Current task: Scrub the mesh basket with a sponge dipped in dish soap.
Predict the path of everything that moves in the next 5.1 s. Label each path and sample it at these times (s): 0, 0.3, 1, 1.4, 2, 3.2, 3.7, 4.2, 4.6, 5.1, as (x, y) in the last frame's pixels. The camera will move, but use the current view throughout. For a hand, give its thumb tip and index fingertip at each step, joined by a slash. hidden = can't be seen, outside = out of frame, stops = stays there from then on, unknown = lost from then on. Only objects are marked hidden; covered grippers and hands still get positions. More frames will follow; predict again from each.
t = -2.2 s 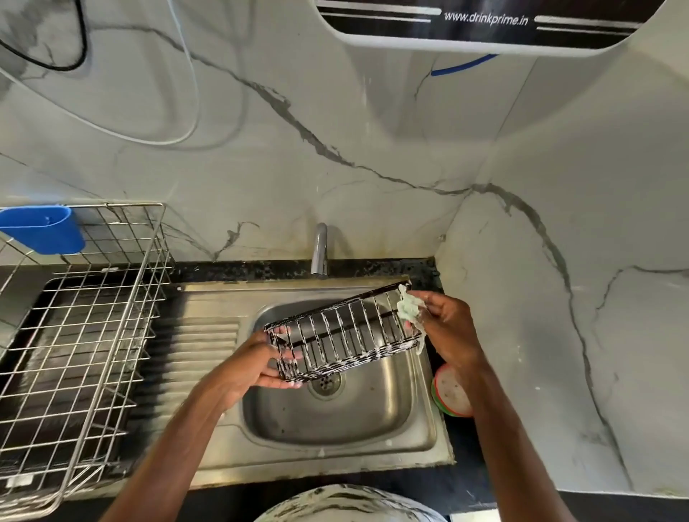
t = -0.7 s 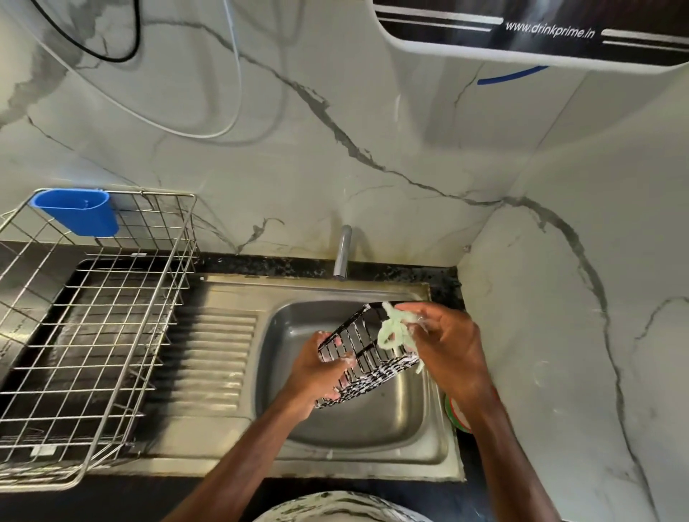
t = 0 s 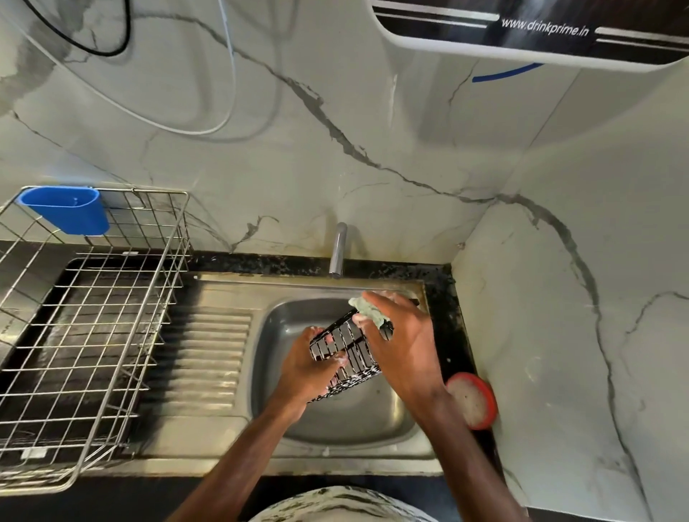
black wire mesh basket: (351, 355) (359, 350) (369, 349) (362, 343) (363, 342) (363, 338) (367, 344) (366, 343) (362, 336) (350, 332)
pale green scrub sponge: (368, 311) (394, 310) (427, 308) (375, 314) (378, 323) (416, 306) (356, 307) (428, 308) (421, 310) (419, 330)
left hand: (346, 355)/(327, 328) (341, 359)/(321, 325) (340, 356)/(323, 322) (339, 348)/(321, 319) (334, 344)/(317, 319) (318, 343)/(312, 322) (336, 348)/(326, 319) (316, 342)/(318, 324) (309, 338)/(324, 324) (308, 332)/(314, 315)
right hand: (367, 315)/(364, 292) (410, 309)/(390, 290) (442, 312)/(421, 289) (391, 334)/(363, 313) (387, 343)/(362, 329) (433, 308)/(416, 289) (377, 317)/(351, 296) (431, 320)/(436, 296) (435, 322)/(428, 303) (433, 333)/(425, 314)

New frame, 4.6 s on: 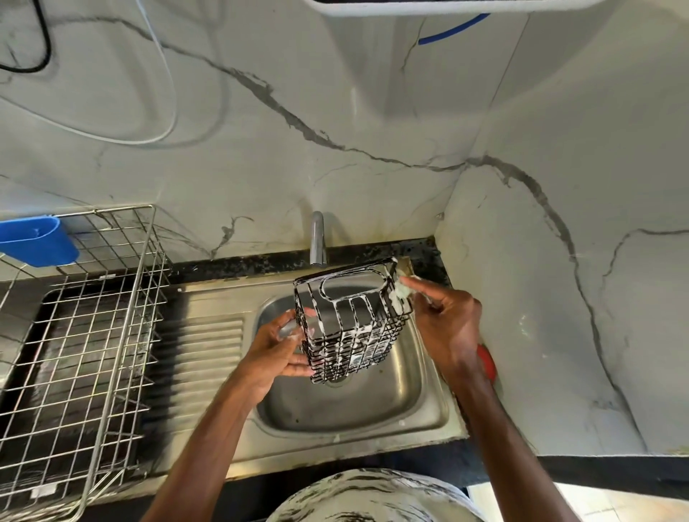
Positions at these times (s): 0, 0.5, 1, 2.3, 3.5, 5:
black wire mesh basket: (351, 321) (339, 319) (352, 317) (364, 339) (372, 339) (355, 332)
pale green scrub sponge: (403, 286) (404, 306) (407, 292) (366, 327) (335, 308) (404, 297)
left hand: (298, 332)/(312, 316) (297, 326)/(301, 308) (299, 330)/(313, 305) (336, 335)/(324, 334) (334, 338)/(317, 329) (323, 329)/(316, 322)
right hand: (418, 295)/(408, 278) (418, 307)/(408, 290) (393, 302)/(392, 296) (364, 331)/(352, 311) (369, 318)/(329, 284) (426, 303)/(401, 282)

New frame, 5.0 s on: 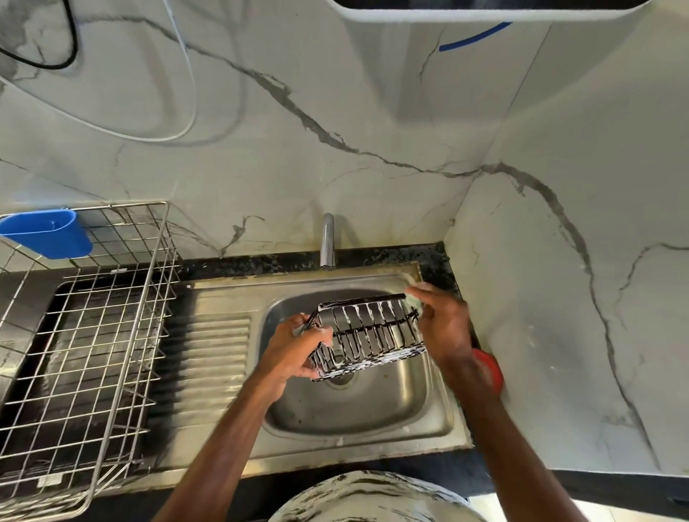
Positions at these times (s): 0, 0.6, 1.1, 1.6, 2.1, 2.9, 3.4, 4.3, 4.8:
black wire mesh basket: (364, 336) (377, 328) (375, 321) (371, 322) (368, 321) (370, 329) stops
pale green scrub sponge: (413, 302) (450, 292) (383, 308) (382, 309) (388, 320) (378, 326) (436, 294) (414, 319) (424, 304)
left hand: (332, 332)/(325, 325) (323, 327)/(321, 321) (330, 325)/(324, 323) (325, 327)/(320, 327) (324, 331)/(321, 334) (320, 338)/(321, 344) (319, 340)/(320, 345) (323, 335)/(320, 336) (319, 342)/(320, 343)
right hand: (436, 309)/(412, 287) (469, 310)/(450, 283) (402, 314)/(383, 297) (410, 316)/(378, 303) (416, 321)/(388, 313) (404, 334)/(383, 321) (465, 292)/(443, 271) (425, 322)/(412, 312) (441, 303)/(425, 285)

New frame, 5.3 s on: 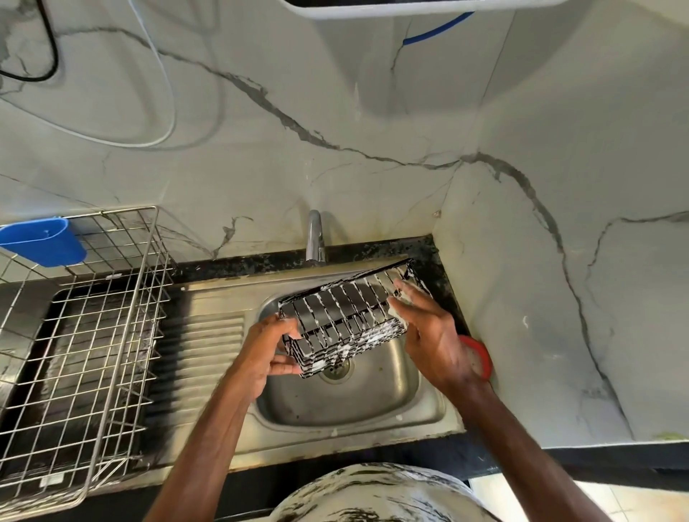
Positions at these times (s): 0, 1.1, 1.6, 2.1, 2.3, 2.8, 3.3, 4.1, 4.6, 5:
black wire mesh basket: (351, 319) (351, 324) (362, 332) (349, 324) (343, 316) (357, 322) (354, 321) (363, 331) (370, 340) (383, 341)
pale green scrub sponge: (396, 308) (414, 294) (375, 287) (421, 286) (407, 292) (441, 329) (435, 331) (441, 314) (375, 307) (399, 295)
left hand: (301, 333)/(299, 332) (295, 337)/(296, 337) (302, 336)/(302, 327) (286, 345)/(296, 332) (284, 338)/(292, 331) (288, 344)/(289, 307) (284, 349)/(274, 293) (299, 343)/(303, 341) (305, 335)/(318, 332) (313, 332)/(325, 332)
right hand: (418, 316)/(392, 298) (440, 318)/(415, 289) (394, 307)/(363, 294) (439, 301)/(423, 271) (431, 314)/(412, 284) (444, 316)/(434, 311) (426, 320)/(425, 321) (437, 310)/(434, 303) (374, 308)/(371, 294) (407, 299)/(403, 288)

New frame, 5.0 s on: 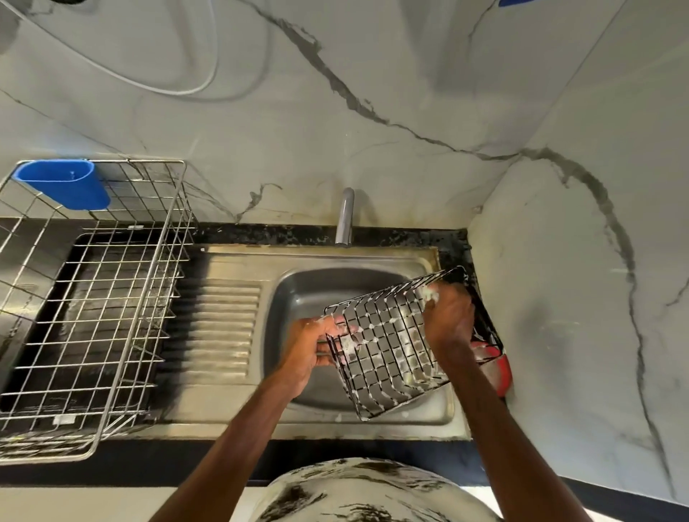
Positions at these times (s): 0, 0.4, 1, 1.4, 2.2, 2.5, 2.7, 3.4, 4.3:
black wire mesh basket: (407, 342) (409, 329) (406, 332) (399, 330) (395, 334) (397, 330) stops
pale green scrub sponge: (428, 294) (340, 319) (414, 296) (354, 329) (392, 308) (345, 322) (352, 322) (343, 339) (423, 316)
left hand: (335, 322)/(347, 323) (338, 315)/(347, 316) (342, 303)/(344, 304) (333, 302)/(338, 296) (336, 304)/(341, 304) (334, 303)/(336, 299) (333, 302)/(337, 300) (335, 298)/(337, 295) (334, 294)/(336, 293)
right hand: (436, 301)/(434, 287) (344, 331)/(333, 320) (426, 305)/(419, 291) (366, 339)/(351, 328) (405, 316)/(393, 295) (358, 328)/(353, 308) (352, 320)/(359, 305) (351, 350)/(339, 337) (442, 320)/(436, 309)

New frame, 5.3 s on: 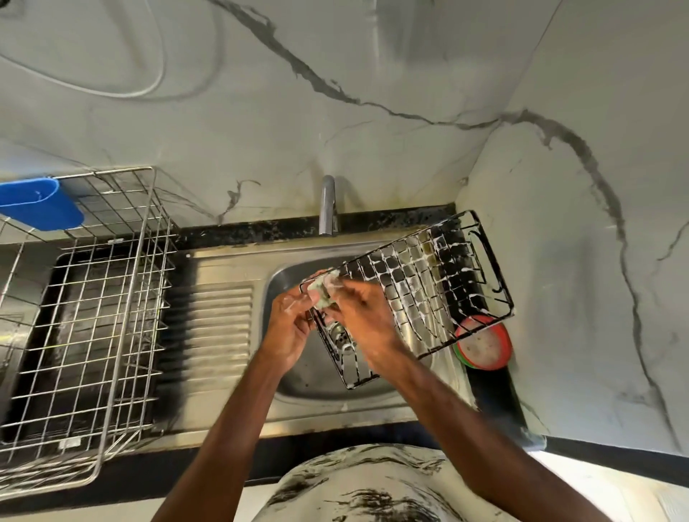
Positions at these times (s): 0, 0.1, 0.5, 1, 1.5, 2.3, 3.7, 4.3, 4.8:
black wire mesh basket: (409, 297) (410, 298) (400, 292) (395, 285) (405, 289) (390, 301) (374, 317) (360, 320) (361, 321)
pale green scrub sponge: (325, 287) (321, 286) (320, 290) (317, 314) (320, 300) (396, 318) (400, 336) (423, 297) (414, 309)
left hand: (329, 295)/(329, 291) (329, 299)/(330, 292) (327, 292)/(327, 276) (312, 279)/(311, 271) (315, 282)/(309, 279) (328, 294)/(322, 266) (357, 275)/(319, 259) (339, 265)/(329, 262) (347, 264)/(332, 260)
right hand: (330, 288)/(319, 289) (326, 287)/(319, 284) (322, 293)/(319, 286) (325, 324)/(318, 312) (324, 291)/(318, 283) (424, 319)/(411, 320) (428, 345)/(416, 342) (431, 304)/(427, 286) (435, 323)/(422, 312)

